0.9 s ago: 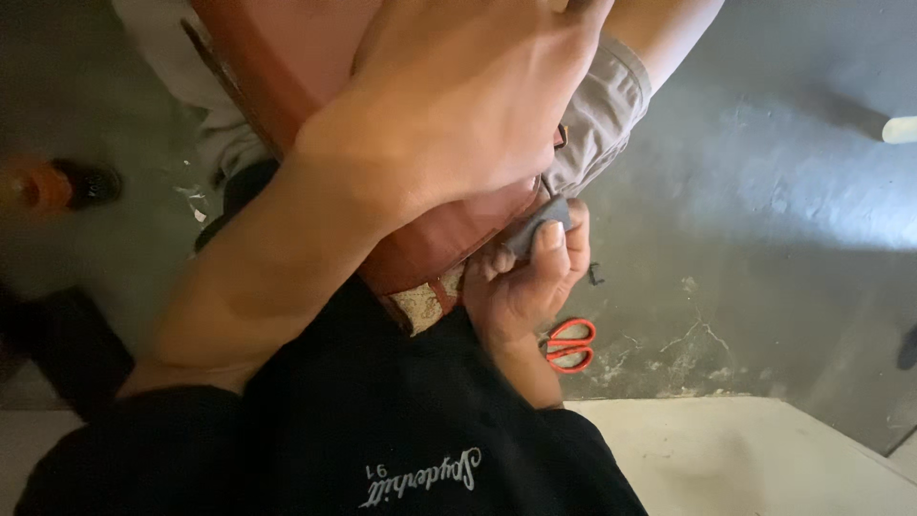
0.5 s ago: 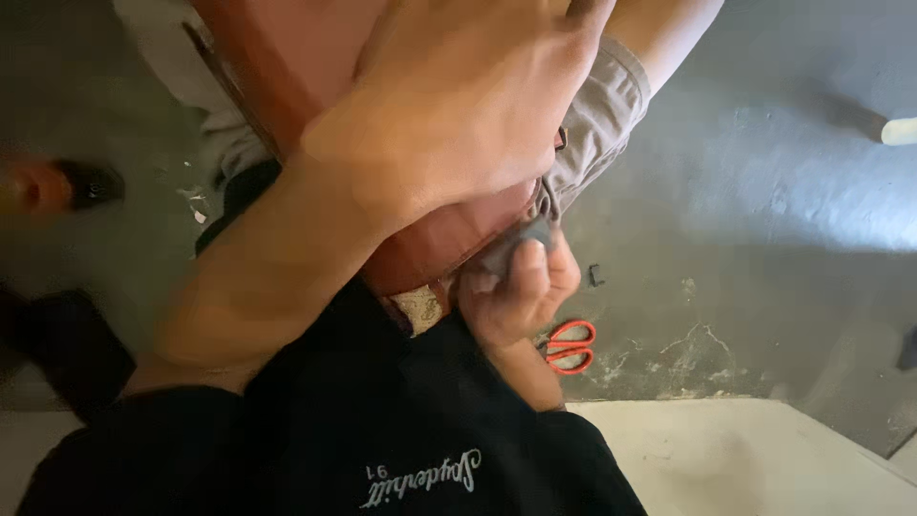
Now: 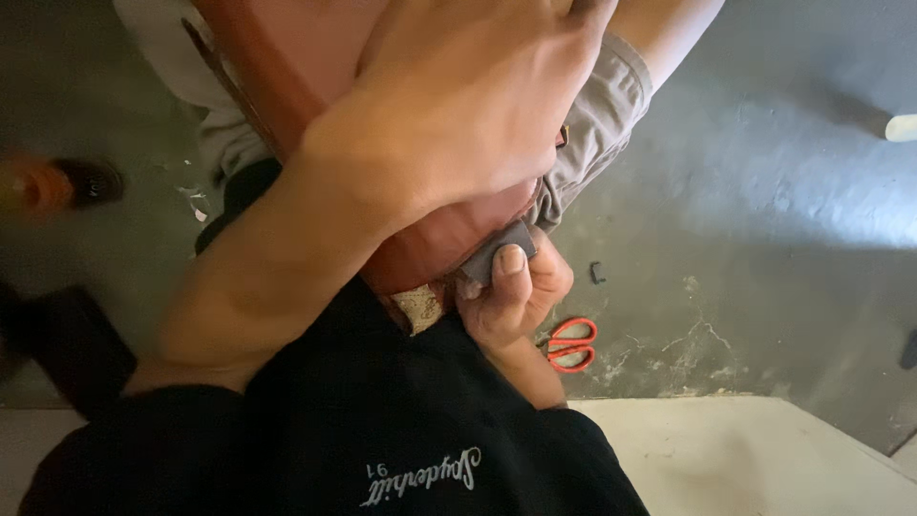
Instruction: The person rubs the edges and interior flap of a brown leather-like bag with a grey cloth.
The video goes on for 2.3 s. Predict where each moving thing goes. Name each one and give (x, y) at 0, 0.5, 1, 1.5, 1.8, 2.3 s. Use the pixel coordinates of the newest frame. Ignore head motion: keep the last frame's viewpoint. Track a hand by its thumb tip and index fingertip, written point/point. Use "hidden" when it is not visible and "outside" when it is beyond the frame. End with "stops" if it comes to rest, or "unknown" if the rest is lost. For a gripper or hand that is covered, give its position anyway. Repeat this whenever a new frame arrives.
grey cloth: (496, 252) (519, 230) (514, 230) (533, 227) (508, 242) (505, 241)
right hand: (512, 251)/(491, 279) (537, 236)/(506, 261) (530, 233)/(505, 267) (550, 231)/(516, 253) (530, 234)/(503, 259) (497, 240)/(526, 224)

